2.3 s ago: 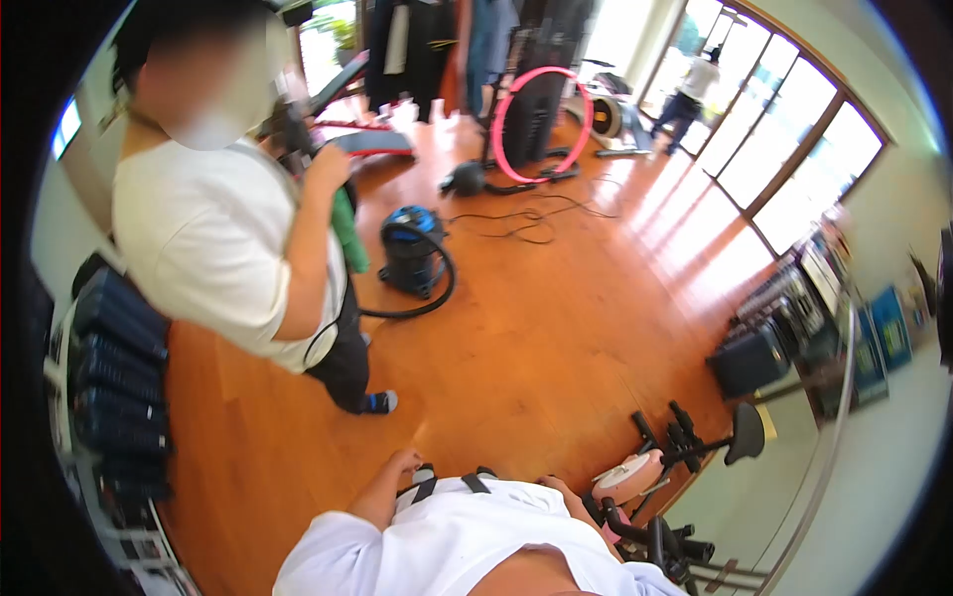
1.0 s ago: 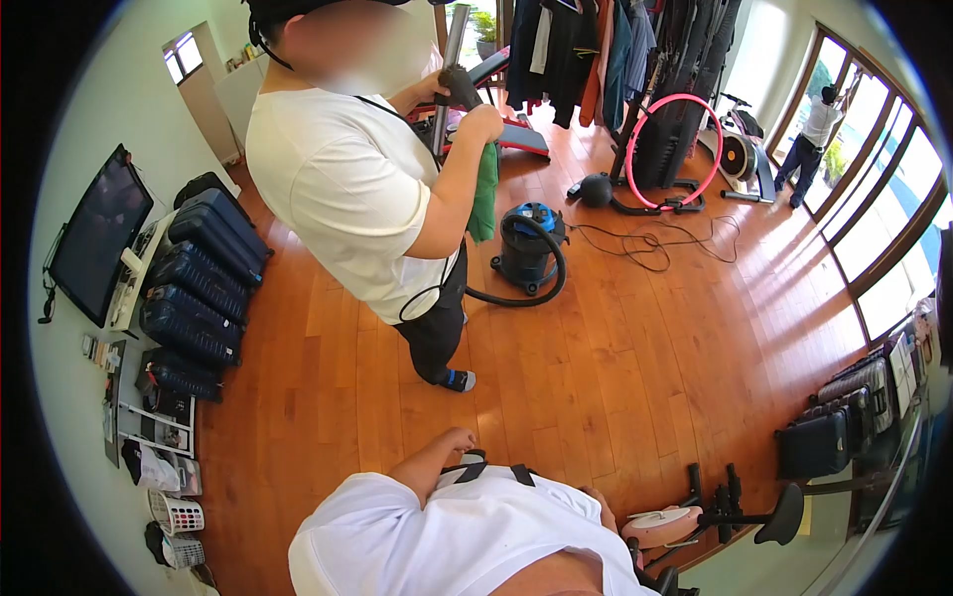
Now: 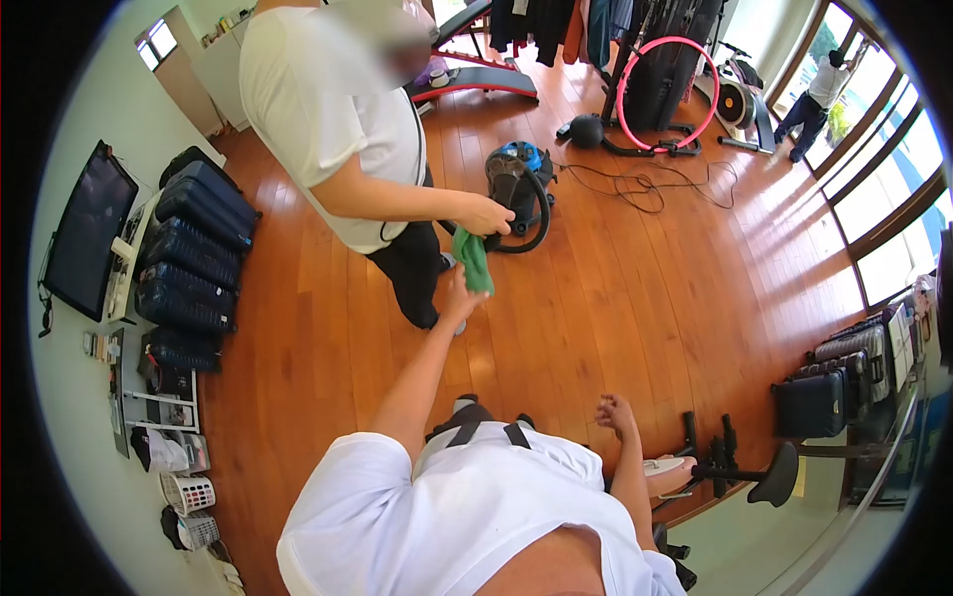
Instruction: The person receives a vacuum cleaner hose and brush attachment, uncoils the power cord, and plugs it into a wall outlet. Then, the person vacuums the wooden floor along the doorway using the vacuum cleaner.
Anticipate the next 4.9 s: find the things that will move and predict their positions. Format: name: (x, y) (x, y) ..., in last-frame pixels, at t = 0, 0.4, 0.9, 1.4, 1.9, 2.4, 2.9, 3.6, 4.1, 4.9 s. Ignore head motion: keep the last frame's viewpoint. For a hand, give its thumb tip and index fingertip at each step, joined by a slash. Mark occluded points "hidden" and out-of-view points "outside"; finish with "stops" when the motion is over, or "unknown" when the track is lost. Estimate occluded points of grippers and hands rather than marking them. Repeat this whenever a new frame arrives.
black vacuum hose with brush attachment: (533, 243) (533, 243) (462, 192) (442, 184) (436, 141) (441, 140) (456, 168) (473, 192) (482, 168) (489, 206)
black power cord: (640, 189) (640, 189) (640, 189) (640, 189) (640, 189) (640, 189) (594, 123) (583, 123) (599, 106) (631, 132)
left hand: (487, 294)/(462, 264) (505, 271)/(468, 241) (500, 240)/(468, 226) (486, 210)/(477, 205) (423, 167)/(397, 182) (437, 146)/(435, 154) (526, 158)/(520, 165) (559, 166)/(553, 172) (573, 115)/(564, 121) (533, 115)/(531, 118)
right hand: (601, 403)/(601, 396) (595, 359)/(592, 353) (567, 307)/(566, 305) (568, 222)/(567, 224) (568, 158)/(563, 160) (566, 156)/(562, 156) (569, 142)/(561, 138) (543, 131)/(547, 131) (569, 135)/(562, 133) (649, 154)/(651, 154)

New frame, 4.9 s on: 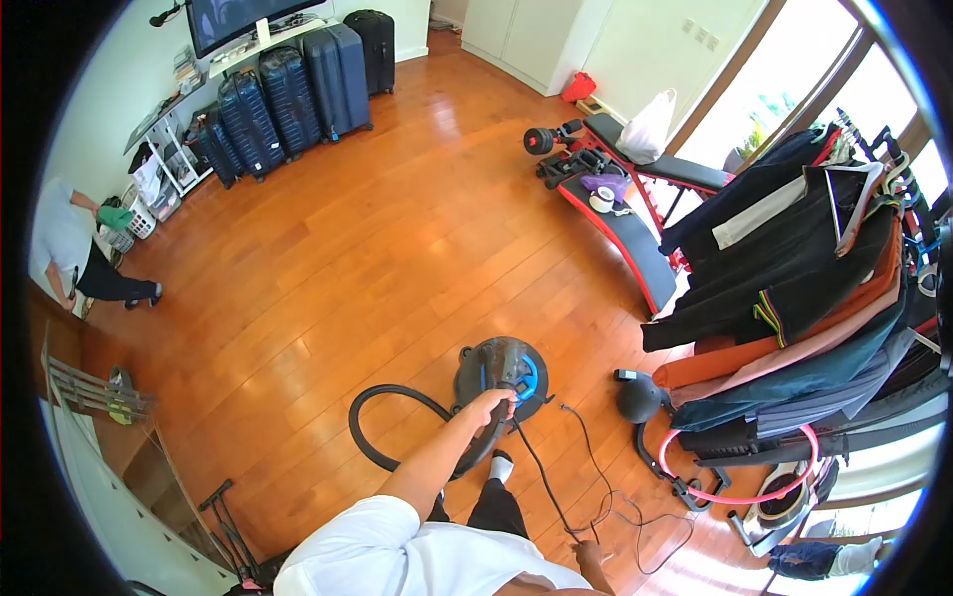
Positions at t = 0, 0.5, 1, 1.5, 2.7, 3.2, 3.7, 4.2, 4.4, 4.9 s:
blue and black canister vacuum cleaner: (503, 378) (503, 378) (503, 378) (503, 378) (503, 378) (502, 381) (495, 372) (492, 261) (493, 195) (487, 115)
black vacuum hose with brush attachment: (356, 410) (321, 375) (344, 354) (371, 243) (459, 209) (483, 209) (471, 152) (430, 67) (433, 51) (444, 27)
black power cord: (603, 507) (590, 521) (467, 386) (526, 377) (564, 245) (558, 239) (539, 184) (453, 69) (448, 51) (449, 27)
left hand: (515, 398)/(514, 395) (424, 375)/(421, 369) (426, 340)/(427, 312) (427, 222)/(429, 212) (428, 155)/(430, 148) (441, 165)/(441, 157) (448, 127)/(446, 123) (423, 53)/(422, 52) (421, 40)/(420, 40) (426, 17)/(424, 17)
right hand: (573, 546)/(579, 545) (691, 438)/(702, 425) (451, 333)/(456, 313) (590, 459)/(597, 461) (469, 280)/(487, 272) (513, 370)/(523, 379) (495, 351)/(506, 364) (503, 232)/(507, 233) (501, 161)/(504, 165) (491, 84)/(493, 85)

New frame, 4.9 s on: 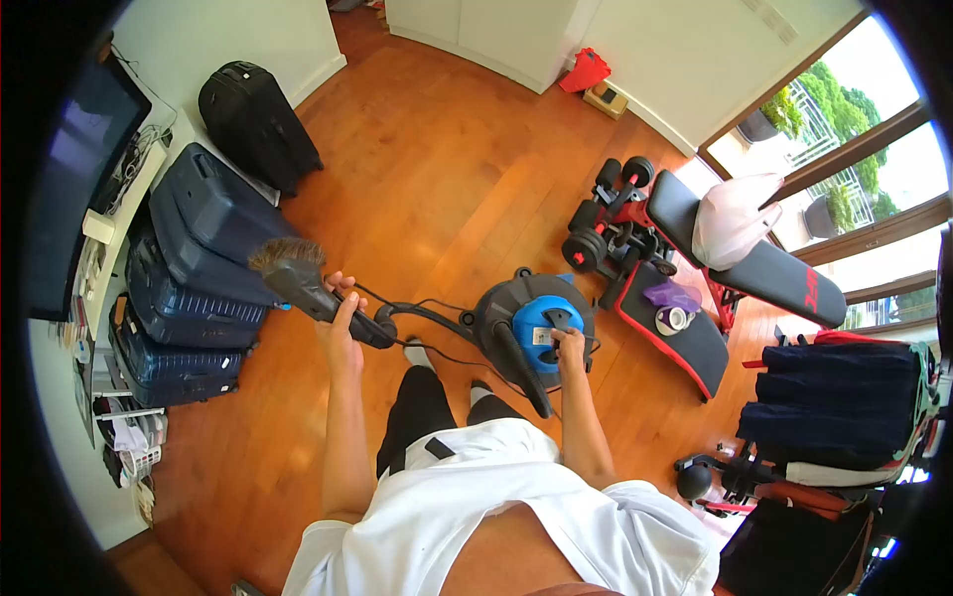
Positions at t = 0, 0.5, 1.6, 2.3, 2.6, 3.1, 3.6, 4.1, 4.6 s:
blue and black canister vacuum cleaner: (536, 328) (489, 231) (549, 158) stops
black vacuum hose with brush attachment: (424, 313) (357, 178) (491, 87) (513, 85) (465, 90) (474, 99) (451, 110) (438, 92) (528, 20)
black power cord: (439, 304) (352, 154) (527, 104) (528, 113) (500, 157) (496, 103) (508, 141) (514, 127) (522, 87)
left hand: (352, 294)/(338, 275) (316, 153)/(312, 144) (472, 82)/(470, 86) (492, 73)/(493, 78) (429, 55)/(428, 55) (450, 75)/(445, 81) (454, 135)/(465, 140) (478, 96)/(493, 105) (498, 70)/(524, 67)
right hand: (553, 329)/(557, 329) (502, 199)/(513, 200) (557, 132)/(560, 135) (481, 112)/(485, 118) (461, 170)/(459, 175) (453, 95)/(460, 100) (444, 91)/(453, 93) (463, 119)/(473, 123) (601, 12)/(614, 20)

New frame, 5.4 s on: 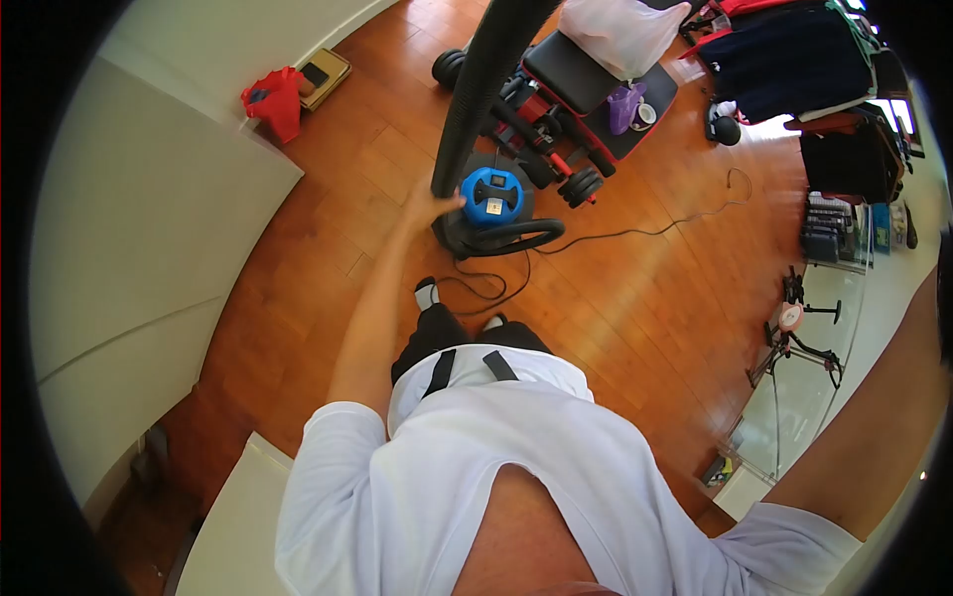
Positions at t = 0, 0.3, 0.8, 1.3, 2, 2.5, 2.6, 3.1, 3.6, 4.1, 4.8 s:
black vacuum hose with brush attachment: (454, 149) (277, 204) hidden (235, 10) (301, 113) (299, 92) (300, 92) (312, 107) (291, 124) stops
black power cord: (543, 253) (543, 253) (543, 253) (543, 253) (543, 253) (543, 253) (543, 253) (543, 253) (543, 253) (543, 253) (526, 262)
left hand: (463, 203)/(457, 182) (338, 194)/(317, 163) outside outside (320, 96)/(343, 81) (396, 124)/(419, 110) (420, 149)/(437, 130) (515, 149)/(512, 145) (533, 198)/(540, 200) (541, 215)/(558, 191) (535, 174)/(533, 170)

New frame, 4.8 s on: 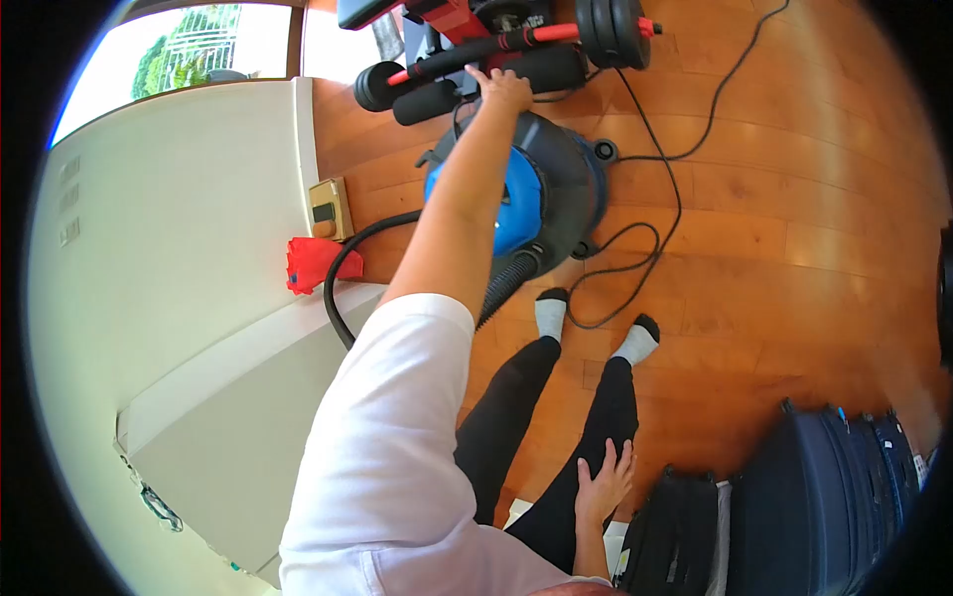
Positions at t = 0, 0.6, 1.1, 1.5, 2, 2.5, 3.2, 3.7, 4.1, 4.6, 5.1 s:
black power cord: (670, 194) (632, 218) (426, 481) hidden hidden hidden hidden hidden hidden hidden outside
left hand: (523, 90)/(521, 85) (503, 67)/(502, 59) (385, 451)/(398, 421) unknown
right hand: (583, 465)/(612, 444) (552, 456)/(578, 439) (641, 481)/(598, 414) unknown

